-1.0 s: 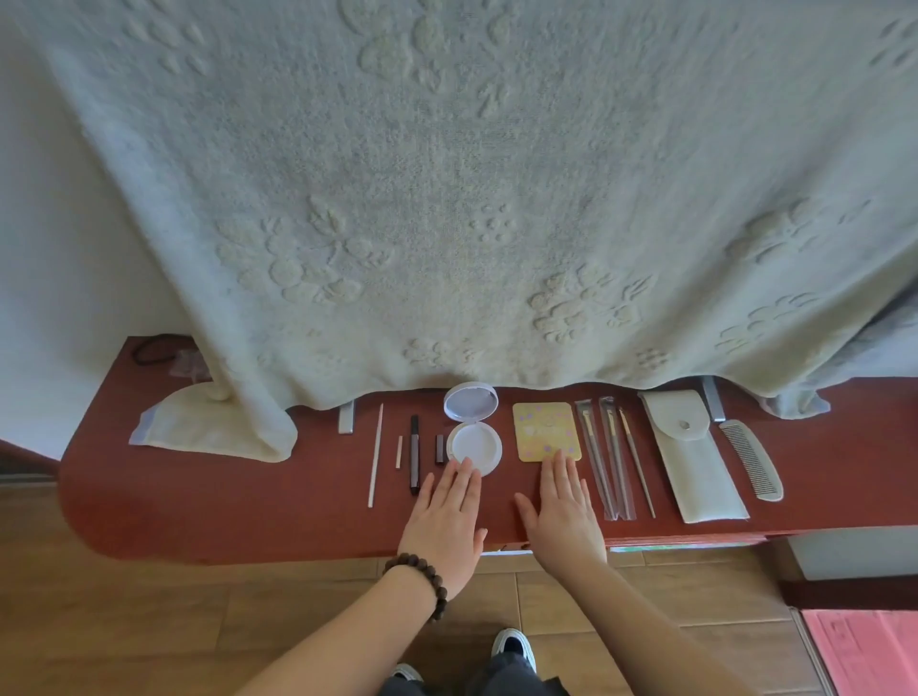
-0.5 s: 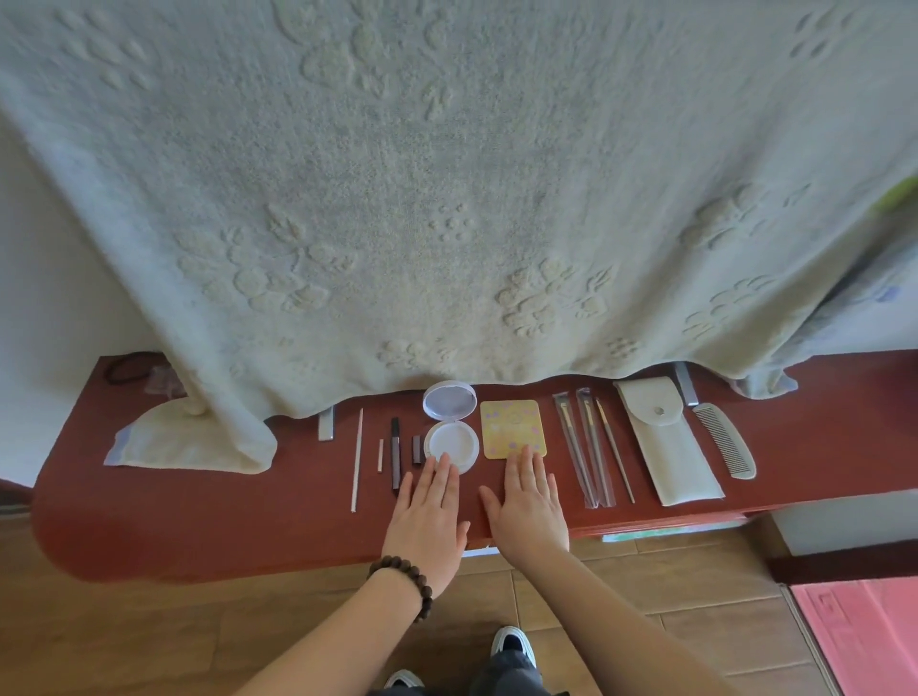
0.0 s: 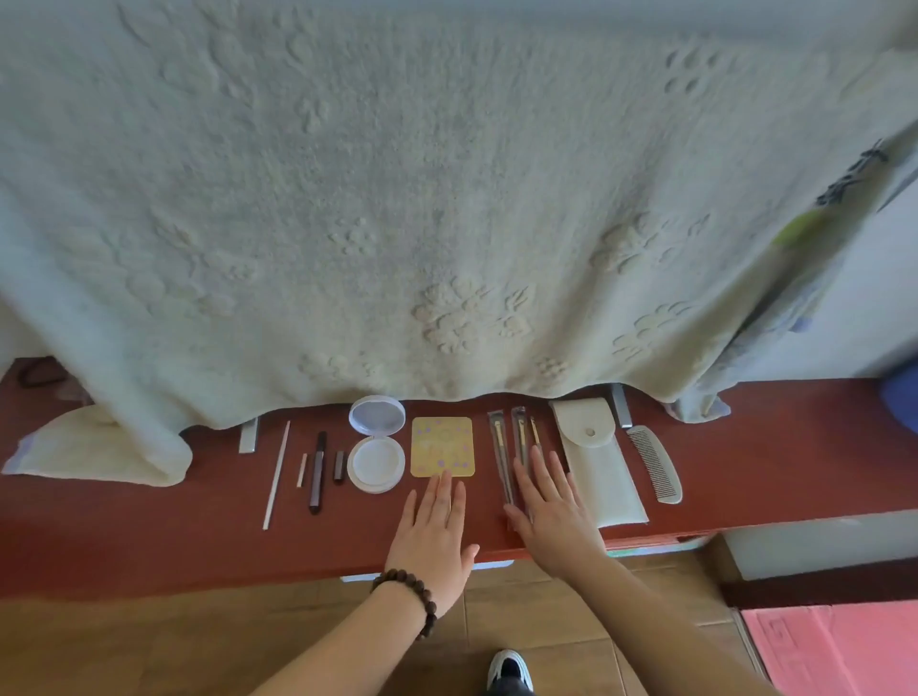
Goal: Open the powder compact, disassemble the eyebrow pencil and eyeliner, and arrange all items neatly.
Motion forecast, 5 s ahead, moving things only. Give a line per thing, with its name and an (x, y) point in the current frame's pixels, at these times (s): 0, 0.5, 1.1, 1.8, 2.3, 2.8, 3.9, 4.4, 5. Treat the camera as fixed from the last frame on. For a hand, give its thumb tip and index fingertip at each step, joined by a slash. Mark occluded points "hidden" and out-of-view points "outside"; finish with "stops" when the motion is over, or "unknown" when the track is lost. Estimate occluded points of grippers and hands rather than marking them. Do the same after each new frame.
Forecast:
makeup brush in clear sleeve: (526, 462) (515, 465) stops
cream brush pouch: (598, 462) (598, 462) (598, 462) (581, 463) (555, 459) (561, 462) (571, 461) stops
left hand: (478, 533)/(459, 472) (517, 534)/(484, 500) (542, 547)/(529, 484) (572, 543)/(554, 482) (558, 534)/(532, 476) (565, 532)/(548, 475) (565, 534)/(546, 478) (562, 532)/(539, 478) (596, 526)/(575, 467)
right hand: (505, 499)/(519, 451) (514, 488)/(530, 445) (509, 500)/(517, 465) (572, 495)/(589, 450) (548, 493)/(564, 447) (566, 491)/(587, 452) (554, 495)/(550, 455) (563, 494)/(556, 451) (645, 477)/(659, 436)

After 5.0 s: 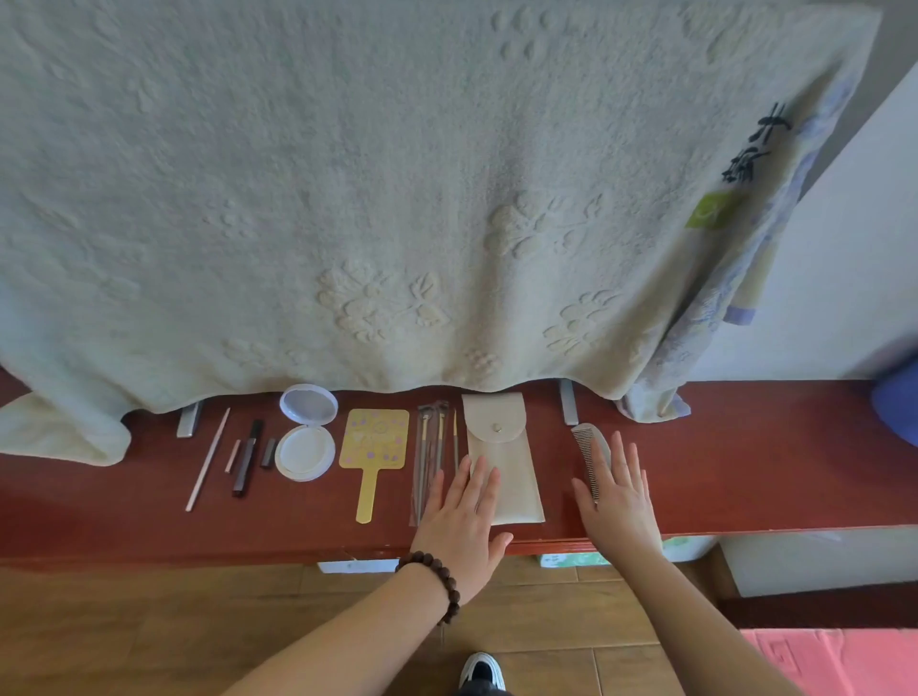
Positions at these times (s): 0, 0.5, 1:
white comb: (595, 464) (568, 467) (559, 456)
left hand: (511, 523)/(497, 461) (529, 532)/(518, 472) (525, 528)/(515, 470)
right hand: (576, 474)/(596, 433) (557, 487)/(570, 452) (542, 474)/(560, 441)

